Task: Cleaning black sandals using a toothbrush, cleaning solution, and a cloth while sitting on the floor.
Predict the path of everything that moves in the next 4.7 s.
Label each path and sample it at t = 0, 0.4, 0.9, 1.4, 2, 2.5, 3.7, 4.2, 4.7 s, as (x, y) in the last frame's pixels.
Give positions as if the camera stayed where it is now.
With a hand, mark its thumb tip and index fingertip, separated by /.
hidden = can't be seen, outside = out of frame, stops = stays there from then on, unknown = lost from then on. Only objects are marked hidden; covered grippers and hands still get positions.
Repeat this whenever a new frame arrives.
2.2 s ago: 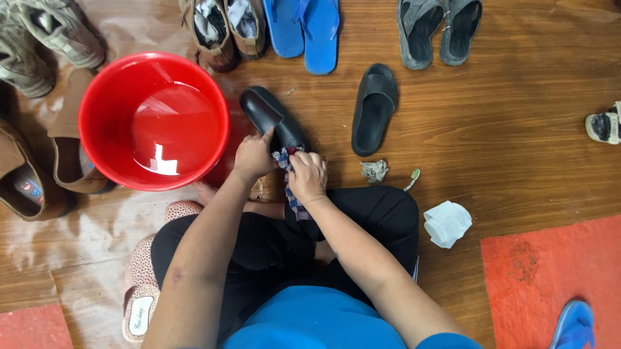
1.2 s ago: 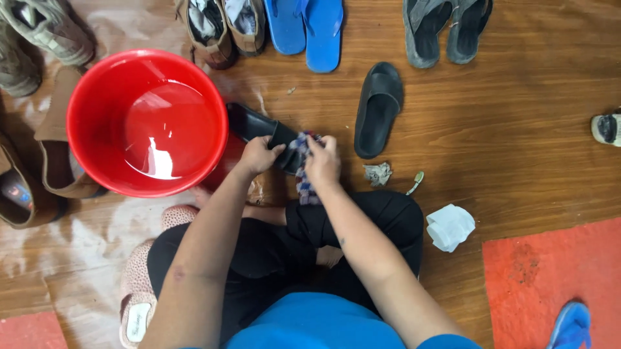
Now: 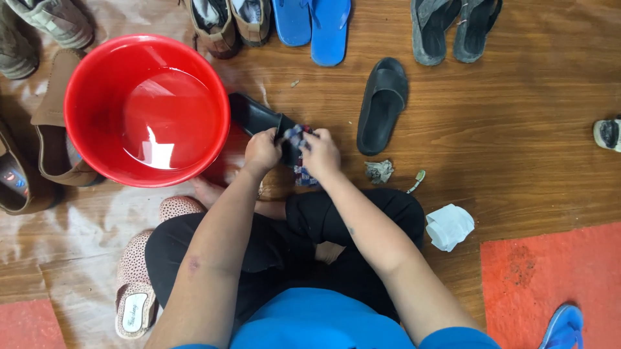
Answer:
multicolored checkered cloth: (301, 152) (311, 150) (336, 169) (298, 150) (301, 152) (292, 167) (281, 141) (277, 173) (276, 144)
left hand: (281, 139)/(280, 140) (282, 139)/(279, 138) (286, 137)/(282, 136) (284, 138)/(283, 136) (286, 139)/(284, 140) (285, 129)/(284, 134) (257, 101)/(273, 117) (242, 103)/(270, 111) (219, 100)/(262, 114)
right hand: (302, 149)/(305, 137) (308, 143)/(310, 139) (345, 168)/(343, 157) (299, 162)/(300, 141) (309, 148)/(296, 141) (298, 171)/(300, 171) (278, 128)/(282, 113) (274, 178)/(273, 162) (275, 130)/(274, 111)

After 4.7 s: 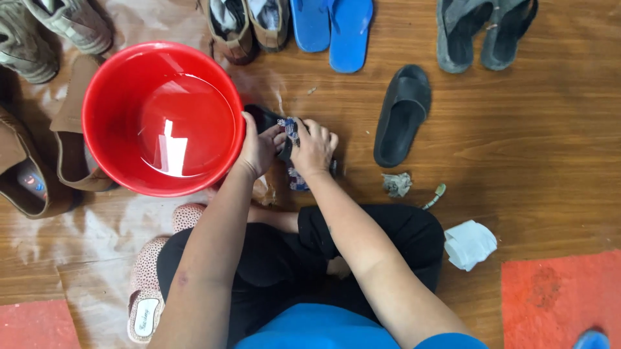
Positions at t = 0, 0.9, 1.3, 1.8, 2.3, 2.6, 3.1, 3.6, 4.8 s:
black slide sandal: (280, 137) (293, 136) (321, 135) (312, 160) (274, 166) (272, 157) (272, 175) (268, 202) (288, 153)
multicolored checkered cloth: (295, 152) (298, 188) (397, 216) (419, 218) (329, 170) (307, 211) (341, 190) (338, 215) (366, 219)
left hand: (239, 108)/(281, 120) (267, 110)/(283, 121) (315, 148)/(320, 135) (345, 198)/(345, 174) (324, 191)/(329, 190) (322, 196)/(327, 190) (327, 206)/(333, 193) (248, 217)/(266, 186) (248, 139)/(281, 135)
right hand: (294, 138)/(294, 118) (308, 196)/(298, 180) (410, 204)/(416, 197) (469, 204)/(474, 192) (315, 198)/(331, 182) (287, 242)/(285, 228) (332, 208)/(339, 199) (361, 186)/(360, 178) (396, 198)/(397, 192)

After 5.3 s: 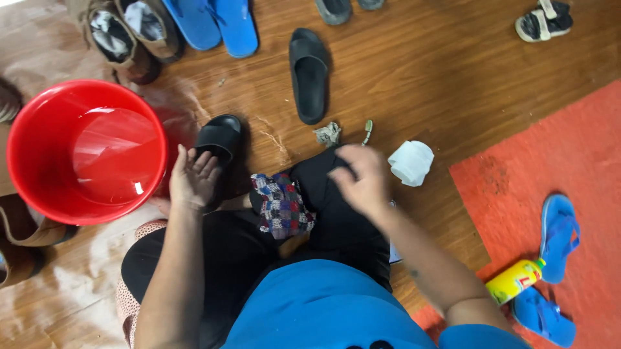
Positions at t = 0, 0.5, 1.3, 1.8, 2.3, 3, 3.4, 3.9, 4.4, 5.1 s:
yellow dish soap bottle: (513, 281) (513, 281) (513, 281) (497, 271) (461, 139) (218, 148) (138, 143) outside outside outside
white and gray toothbrush: (367, 135) (367, 135) (367, 135) (367, 135) (367, 135) (367, 135) (345, 133) (379, 116) (242, 193) (238, 219)
left hand: (176, 144)/(192, 147) (186, 154)/(193, 156) (194, 163)/(201, 164) (164, 170)/(167, 168) (204, 189)/(189, 179) (266, 193)/(251, 156) (203, 177)/(173, 150) (18, 239)/outside outside outside
right hand: (332, 172)/(336, 153) (397, 218)/(413, 202) (398, 205)/(407, 202) (492, 241)/(510, 255) (429, 162)/(464, 152) (250, 193)/(258, 165) (354, 98)/(349, 108) (376, 112)/(376, 116) (247, 207)/(223, 185) (241, 221)/(211, 213)

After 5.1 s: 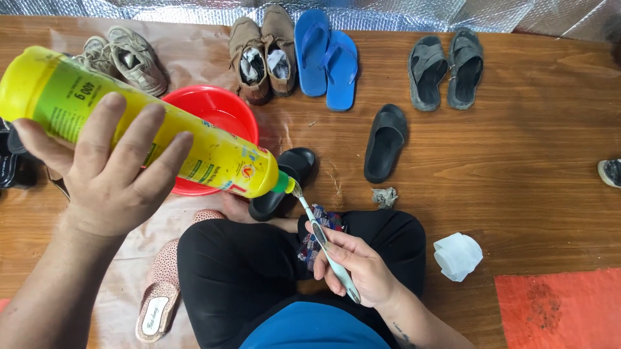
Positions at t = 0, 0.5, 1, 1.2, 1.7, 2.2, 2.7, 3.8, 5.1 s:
yellow dish soap bottle: (150, 131) (150, 130) (147, 126) (144, 121) (149, 122) (212, 151) (216, 158) (132, 80) (171, 46)
white and gray toothbrush: (325, 242) (322, 242) (321, 239) (325, 231) (325, 239) (352, 167) (366, 179) (321, 199) (315, 196)
left hand: (189, 142)/(183, 129) (193, 137)/(189, 128) (195, 134)/(212, 128) (204, 131)/(213, 124) (195, 119)/(203, 118) (203, 162)/(198, 121) (206, 168)/(207, 129) (140, 67)/(138, 38) (183, 51)/(208, 12)
right hand: (331, 245)/(306, 227) (327, 245)/(302, 229) (326, 242)/(301, 224) (331, 234)/(308, 218) (330, 241)/(304, 225) (285, 216)/(306, 186) (293, 213)/(309, 198) (321, 230)/(310, 202) (327, 217)/(309, 192)

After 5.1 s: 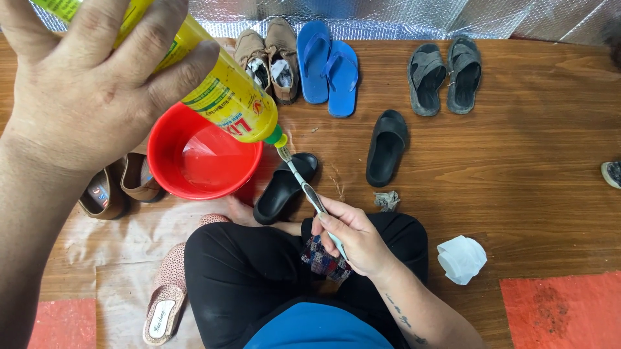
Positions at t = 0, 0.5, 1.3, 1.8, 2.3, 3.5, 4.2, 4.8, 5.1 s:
yellow dish soap bottle: (175, 56) (172, 55) (171, 60) (169, 60) (168, 67) (173, 70) (176, 83) (160, 81) (161, 74)
white and gray toothbrush: (313, 201) (311, 200) (311, 203) (308, 203) (306, 205) (304, 206) (302, 211) (303, 206) (305, 204)
left hand: (186, 63)/(209, 27) (188, 67)/(200, 29) (179, 74)/(200, 34) (164, 67)/(193, 35) (158, 68)/(181, 45) (159, 80)/(209, 52) (176, 75)/(198, 75) (163, 78)/(182, 73) (148, 65)/(184, 53)
right hand: (324, 217)/(306, 195) (321, 216)/(305, 193) (320, 217)/(305, 193) (316, 219)/(302, 195) (314, 221)/(297, 196) (310, 221)/(293, 198) (310, 226)/(294, 204) (312, 223)/(295, 201) (313, 220)/(298, 198)

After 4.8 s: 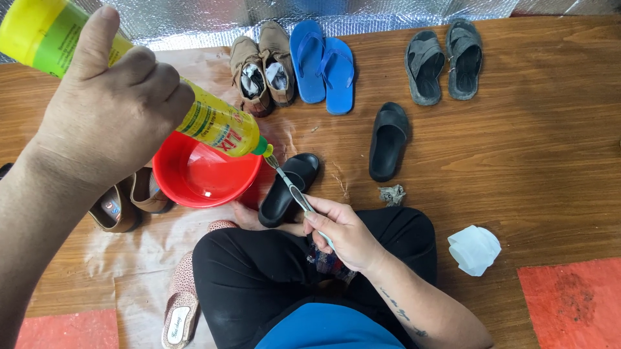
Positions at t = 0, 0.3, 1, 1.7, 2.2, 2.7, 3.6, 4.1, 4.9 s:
yellow dish soap bottle: (146, 89) (146, 83) outside outside outside outside (11, 147) (48, 135) (50, 133)
white and gray toothbrush: (301, 200) (303, 198) (396, 181) (368, 168) (382, 162) (371, 150) (275, 188) (269, 192) (266, 197)
left hand: (149, 86)/(166, 79) (132, 75)/(166, 60) outside outside outside outside (6, 162)/outside (47, 156)/(51, 102) (42, 135)/(69, 112)
right hand: (310, 216)/(293, 195) (311, 214)/(297, 193) (402, 195)/(391, 178) (373, 179)/(364, 166) (390, 171)/(379, 159) (377, 163)/(366, 147) (293, 210)/(277, 189) (285, 212)/(267, 191) (280, 215)/(262, 195)

